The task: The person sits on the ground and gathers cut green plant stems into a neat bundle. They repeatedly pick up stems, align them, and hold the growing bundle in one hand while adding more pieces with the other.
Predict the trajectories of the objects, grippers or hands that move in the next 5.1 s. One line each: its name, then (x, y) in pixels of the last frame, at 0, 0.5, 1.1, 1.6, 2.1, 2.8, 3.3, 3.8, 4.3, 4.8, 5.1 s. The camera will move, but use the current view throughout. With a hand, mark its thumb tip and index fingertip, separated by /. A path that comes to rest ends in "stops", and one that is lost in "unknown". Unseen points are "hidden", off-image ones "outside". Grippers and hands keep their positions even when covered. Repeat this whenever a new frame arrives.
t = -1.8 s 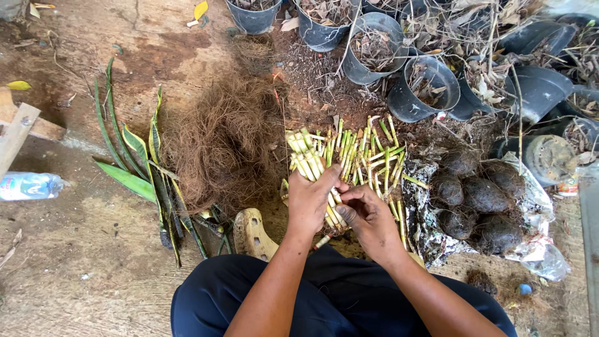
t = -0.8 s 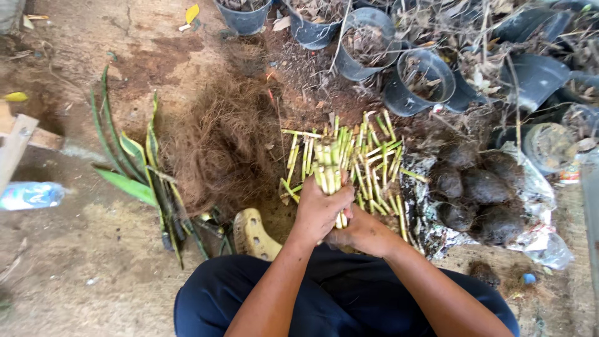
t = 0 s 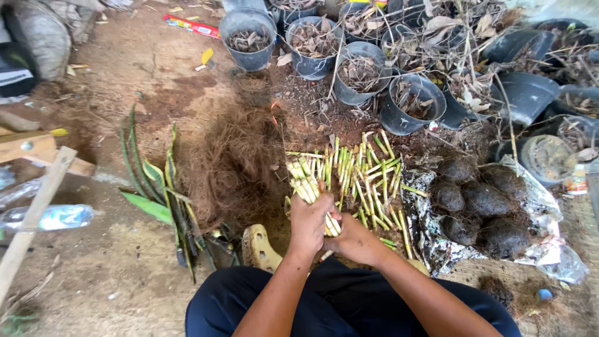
bundle of cut green stems: (313, 195) (305, 202) (310, 202) (304, 200) (308, 200) (306, 201) (307, 198) (308, 193) (315, 189) (320, 188) (304, 186)
left hand: (329, 197)/(327, 192) (322, 204)/(318, 197) (327, 202)/(307, 191) (315, 196)/(311, 195) (319, 188)/(312, 188) (320, 194)/(317, 194) (323, 192)/(319, 192) (326, 188)/(323, 188) (334, 192)/(330, 187) (349, 200)/(342, 199) (324, 199)/(323, 195)
right hand: (322, 248)/(319, 223) (319, 251)/(314, 237) (324, 248)/(318, 239) (310, 237)/(309, 229) (320, 241)/(318, 233) (315, 248)/(313, 239) (318, 246)/(315, 238) (319, 233)/(316, 221) (321, 233)/(320, 211) (330, 240)/(336, 202) (322, 252)/(324, 212)

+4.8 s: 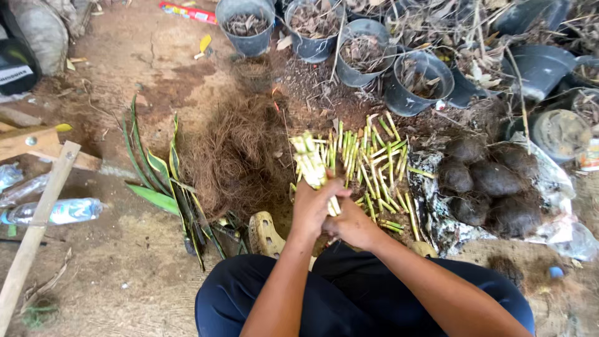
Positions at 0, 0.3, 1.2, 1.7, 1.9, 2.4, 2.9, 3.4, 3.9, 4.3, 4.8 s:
bundle of cut green stems: (315, 173) (298, 171) (225, 178) (226, 174) (238, 168) (283, 168) (285, 167) (289, 168) (293, 167) (296, 167) (291, 168)
cut pale green stem: hidden hidden hidden hidden hidden hidden hidden hidden (398, 173) (393, 137) (309, 164)
left hand: (344, 184)/(337, 183) (319, 183)/(317, 180) (251, 178)/(243, 175) (255, 174)/(243, 172) (266, 171)/(256, 168) (307, 176)/(302, 171) (308, 178)/(303, 175) (313, 177)/(308, 172) (315, 177)/(311, 174) (317, 178)/(313, 177) (314, 164)/(307, 169)
right hand: (328, 225)/(334, 187) (321, 237)/(322, 197) (332, 198)/(339, 186) (333, 184)/(335, 171) (382, 188)/(380, 176) (365, 196)/(371, 175) (375, 180)/(372, 171) (356, 194)/(364, 189) (380, 157)/(374, 160) (383, 151)/(377, 151) (325, 190)/(319, 173)

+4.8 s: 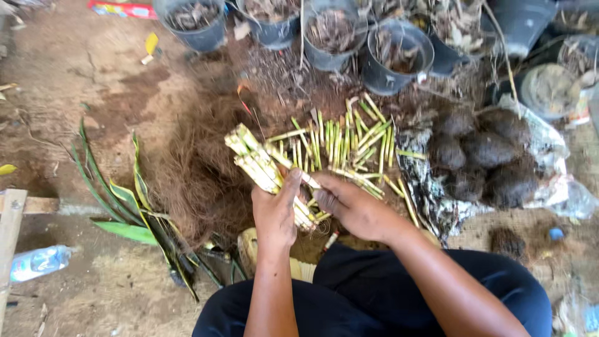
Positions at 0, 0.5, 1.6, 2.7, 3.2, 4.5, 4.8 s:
bundle of cut green stems: (271, 176) (268, 175) (222, 193) (250, 181) (279, 182) (290, 188) (286, 187)
cut pale green stem: (292, 167) (285, 171) (255, 188) hidden hidden hidden hidden
left hand: (298, 168)/(290, 174) (294, 170)/(288, 170) (243, 177)/(239, 182) (279, 177)/(270, 173) (313, 187)/(310, 180) (299, 175)/(291, 170) (300, 183)/(299, 178)
right hand: (315, 195)/(305, 175) (318, 202)/(315, 196) (339, 186)/(340, 185) (310, 211)/(300, 198) (301, 246)/(291, 175) (356, 181)/(328, 187) (303, 242)/(302, 188)

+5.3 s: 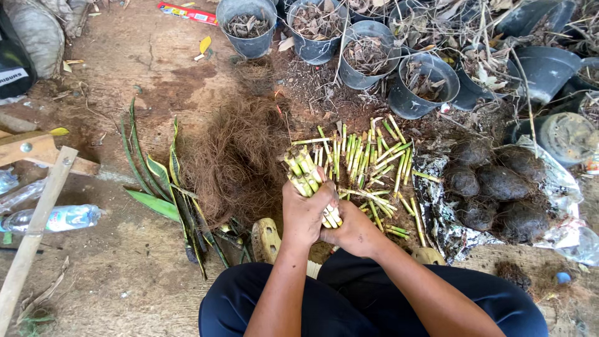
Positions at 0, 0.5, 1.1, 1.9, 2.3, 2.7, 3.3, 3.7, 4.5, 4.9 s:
bundle of cut green stems: (314, 187) (312, 186) (320, 172) (294, 173) (278, 164) (262, 160) (276, 158) (291, 159) (329, 169) (328, 175)
cut pale green stem: hidden hidden hidden hidden hidden hidden hidden (389, 151) (345, 171) (343, 172)
left hand: (331, 186)/(327, 180) (334, 191)/(334, 189) (351, 197)/(341, 184) (323, 185)/(316, 180) (305, 177)/(298, 169) (292, 172)/(284, 163) (304, 173)/(298, 167) (315, 177)/(314, 170) (355, 179)/(351, 173) (355, 190)/(347, 175)
right hand: (321, 237)/(316, 213) (317, 233)/(317, 221) (323, 227)/(323, 182) (364, 177)/(357, 170) (390, 186)/(401, 180) (388, 187)/(408, 186) (378, 201)/(376, 191) (386, 170)/(388, 161) (362, 207)/(360, 191) (357, 212)/(358, 199)

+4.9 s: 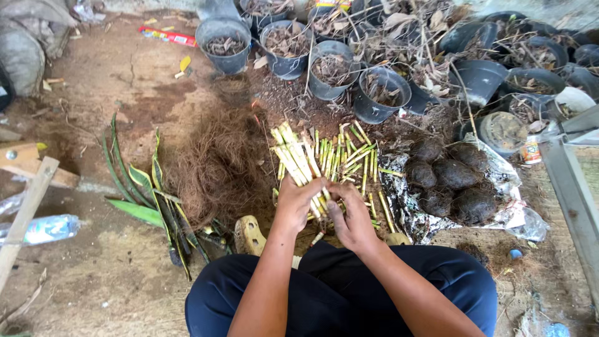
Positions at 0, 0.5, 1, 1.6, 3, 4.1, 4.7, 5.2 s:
bundle of cut green stems: (301, 170) (347, 201) (344, 204) (326, 196) (303, 180) (309, 187) (318, 183) (314, 186)
left hand: (326, 181)/(319, 170) (355, 224)/(351, 210) (347, 225)/(348, 213) (340, 211)/(336, 202) (328, 189)/(317, 177) (333, 197)/(329, 195) (340, 198)/(339, 189) (341, 194)/(336, 190)
right hand: (330, 202)/(330, 190) (372, 176)/(376, 175) (409, 161)/(407, 145) (375, 194)/(372, 167) (334, 216)/(326, 192) (322, 227)/(319, 204) (327, 233)/(324, 207) (327, 233)/(328, 198)

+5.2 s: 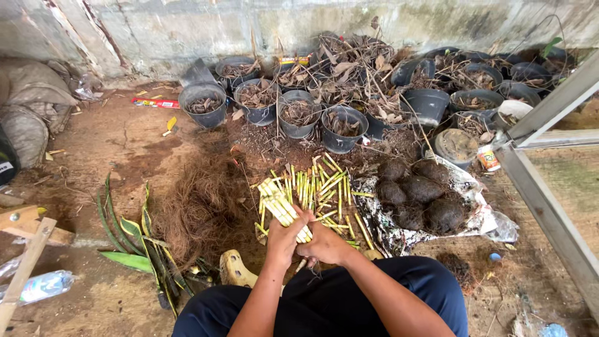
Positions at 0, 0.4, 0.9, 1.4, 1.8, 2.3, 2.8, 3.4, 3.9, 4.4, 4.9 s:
bundle of cut green stems: (285, 212) (274, 222) (275, 222) (281, 217) (283, 219) (282, 213) (286, 211) (296, 211) (284, 205) (243, 205) (210, 209)
left hand: (306, 215)/(303, 212) (279, 211)/(272, 209) (282, 210)/(277, 207) (296, 216)/(293, 213) (296, 215)/(292, 211) (300, 218)/(300, 212) (302, 211)/(302, 209) (307, 210)/(303, 208) (300, 215)/(298, 211) (259, 203)/(253, 198) (231, 205)/(225, 201)
right hand: (300, 250)/(300, 221) (291, 257)/(294, 246) (291, 258)/(293, 246) (294, 257)/(291, 234) (297, 258)/(294, 242) (293, 250)/(294, 227) (297, 251)/(299, 222) (304, 257)/(303, 234) (295, 249)/(289, 234) (294, 234)/(293, 249) (304, 238)/(308, 252)

